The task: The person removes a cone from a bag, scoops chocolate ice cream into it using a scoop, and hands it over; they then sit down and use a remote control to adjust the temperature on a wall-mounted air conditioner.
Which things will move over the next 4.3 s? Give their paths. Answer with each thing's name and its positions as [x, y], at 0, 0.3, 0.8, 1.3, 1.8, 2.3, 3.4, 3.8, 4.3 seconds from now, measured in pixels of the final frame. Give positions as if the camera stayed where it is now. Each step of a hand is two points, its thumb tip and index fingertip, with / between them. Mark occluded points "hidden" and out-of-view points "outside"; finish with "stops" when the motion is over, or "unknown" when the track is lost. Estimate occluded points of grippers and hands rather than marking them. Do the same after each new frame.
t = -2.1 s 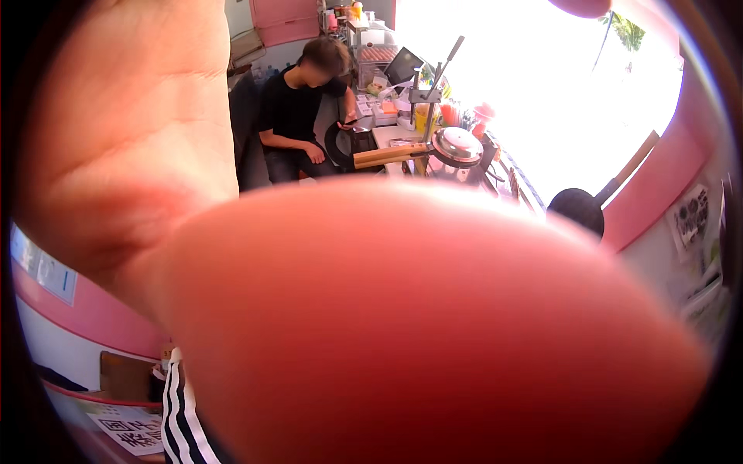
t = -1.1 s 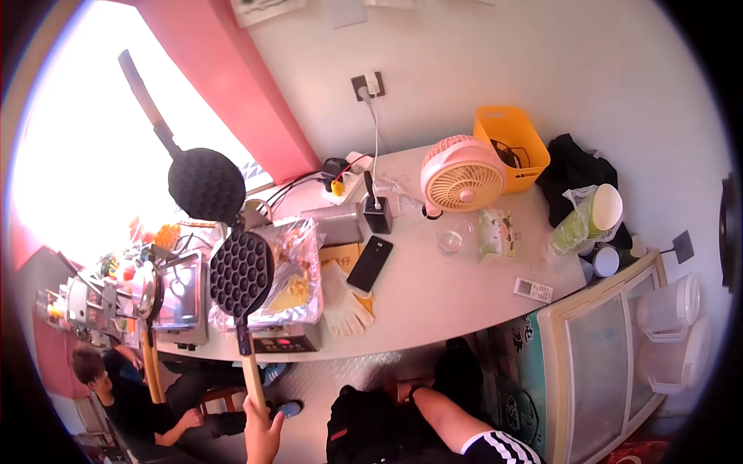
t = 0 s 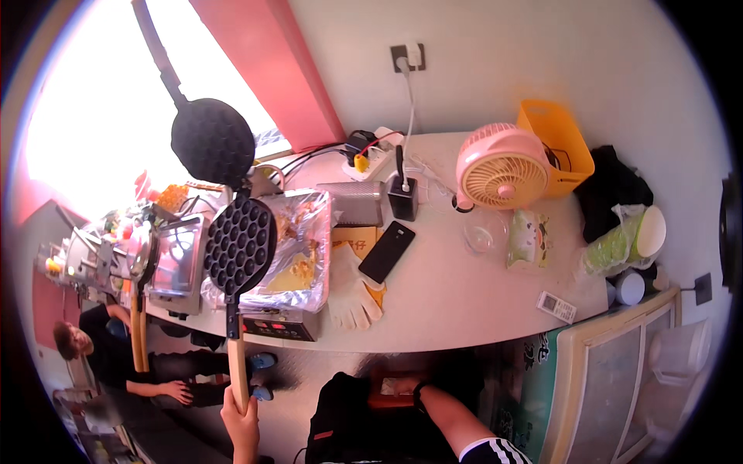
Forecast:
left hand: [252, 400]/[240, 392] [264, 391]/[248, 381] [307, 423]/[301, 425] [334, 399]/[335, 397] [363, 371]/[359, 371] [390, 356]/[387, 356] [353, 385]/[353, 386] [344, 418]/[337, 419] [350, 429]/[344, 425]
right hand: [395, 396]/[393, 390] [434, 359]/[427, 351] [546, 299]/[544, 282] [697, 322]/[701, 305] unknown

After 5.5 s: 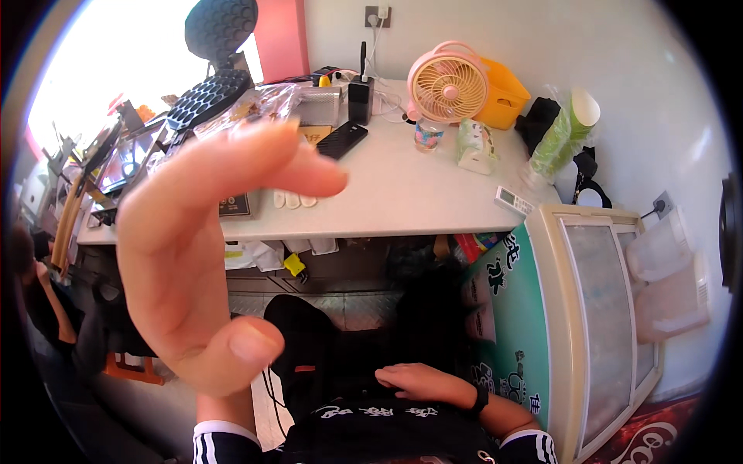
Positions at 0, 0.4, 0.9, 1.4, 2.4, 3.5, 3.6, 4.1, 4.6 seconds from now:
white air conditioner remote control: [514, 202] [514, 202] [514, 202] [514, 202] [514, 202] [514, 202] [502, 195] [484, 170] [513, 202]
right hand: [398, 394]/[393, 383] [383, 326]/[382, 323] [333, 350]/[332, 349] [353, 296]/[345, 283] [422, 302]/[434, 310] [506, 188]/[506, 184] [505, 192]/[507, 188] [464, 167]/[482, 156] [488, 213]/[508, 184]

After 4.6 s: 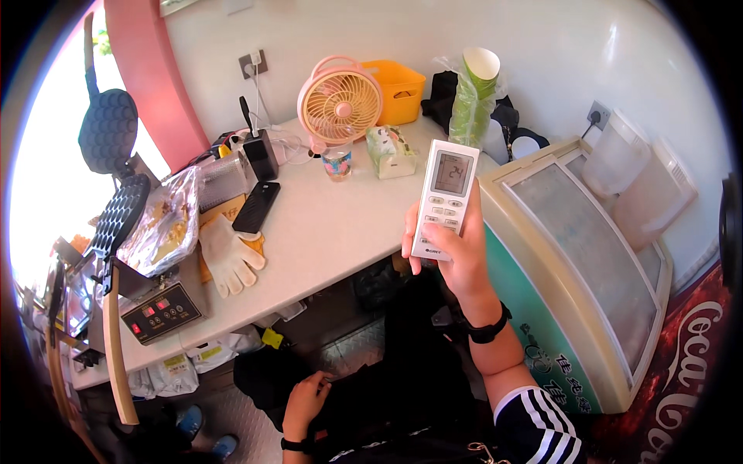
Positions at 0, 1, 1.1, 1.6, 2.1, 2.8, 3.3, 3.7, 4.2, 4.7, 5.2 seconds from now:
white air conditioner remote control: [445, 201] [462, 216] [463, 216] [475, 214] [483, 214] [497, 213] [513, 217] [518, 222] [532, 211] [449, 225] [338, 277]
left hand: [329, 384]/[329, 375] [333, 388]/[333, 380] [334, 388]/[334, 380] [334, 388]/[334, 380] [334, 388]/[334, 380] [333, 389]/[333, 380] [332, 390]/[333, 380] [332, 390]/[333, 380] [332, 388]/[332, 379] [340, 379]/[343, 367] [357, 307]/[352, 284]
right hand: [428, 220]/[437, 179] [485, 239]/[475, 166] [486, 241]/[479, 167] [494, 237]/[487, 164] [501, 232]/[488, 168] [510, 221]/[494, 171] [490, 227]/[513, 185] [495, 235]/[522, 184] [512, 223]/[534, 180] [476, 219]/[447, 216] [377, 257]/[349, 273]

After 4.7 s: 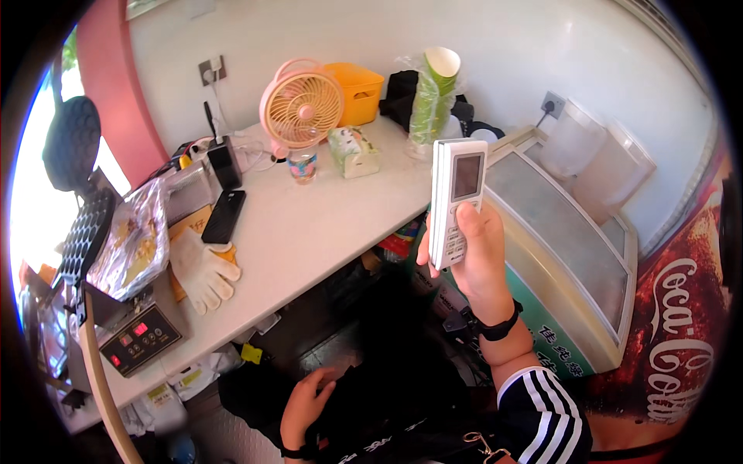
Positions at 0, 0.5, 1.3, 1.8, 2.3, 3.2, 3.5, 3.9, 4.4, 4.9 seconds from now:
white air conditioner remote control: [457, 203] [346, 270] [334, 274] [349, 272] [460, 254] [482, 262] [489, 263] [497, 266] [404, 247] [333, 289]
left hand: [332, 382]/[334, 369] [350, 302]/[340, 280] [340, 300]/[329, 281] [352, 297]/[346, 278] [435, 285]/[441, 257] [453, 294]/[462, 263] [457, 292]/[466, 262] [467, 295]/[474, 265] [397, 271]/[402, 246] [317, 280]/[340, 261]
right hand: [467, 201]/[435, 203] [366, 250]/[337, 270] [353, 272]/[339, 273] [368, 273]/[355, 261] [444, 276]/[449, 234] [465, 278]/[477, 240] [473, 276]/[483, 240] [479, 280]/[491, 243] [414, 294]/[424, 265] [373, 299]/[366, 264]

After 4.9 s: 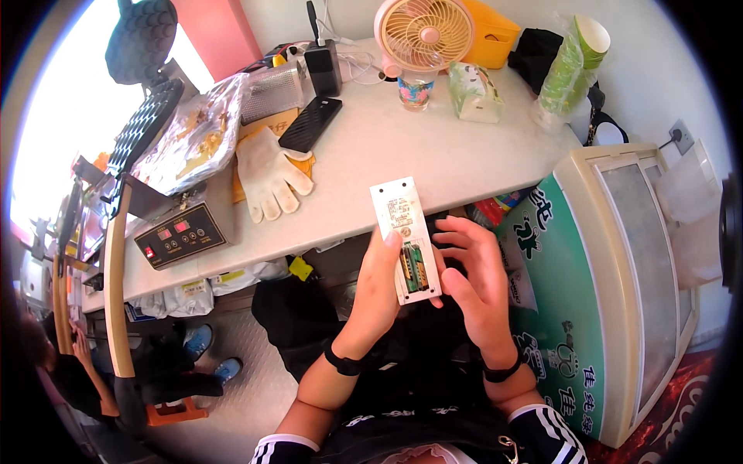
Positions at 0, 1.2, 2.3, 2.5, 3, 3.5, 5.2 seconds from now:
white air conditioner remote control: [406, 240] [430, 242] [587, 209] [662, 230] hidden [627, 170] [571, 219]
left hand: [392, 226]/[424, 209] [443, 290]/[416, 211] [448, 308]/[458, 234] [417, 284]/[432, 251] [343, 263]/[346, 248] [301, 264]/[305, 256] [300, 264]/[305, 255]
right hand: [448, 269]/[455, 225] [446, 284]/[447, 223] [594, 213]/[586, 174] [677, 242]/[670, 172] unknown

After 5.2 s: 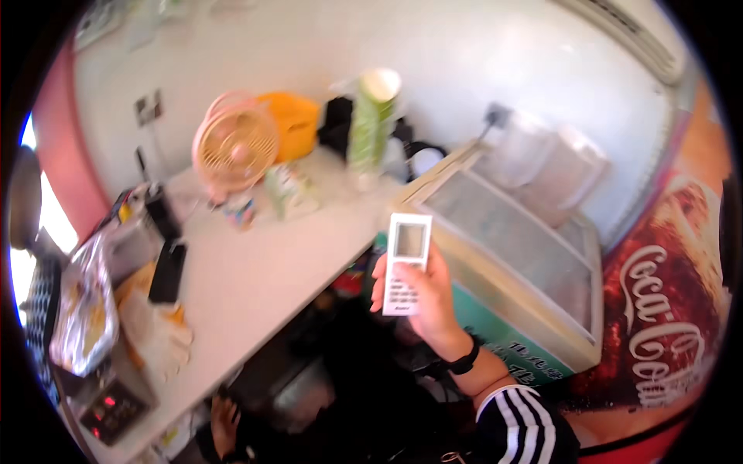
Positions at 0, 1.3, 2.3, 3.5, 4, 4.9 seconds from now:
white air conditioner remote control: [406, 264] [392, 294] [295, 359] [502, 257] [520, 245] [484, 263]
right hand: [410, 260]/[407, 232] [389, 290]/[384, 266] [288, 357]/[279, 347] [496, 247]/[504, 233] [517, 235]/[523, 222] [481, 255]/[489, 230]

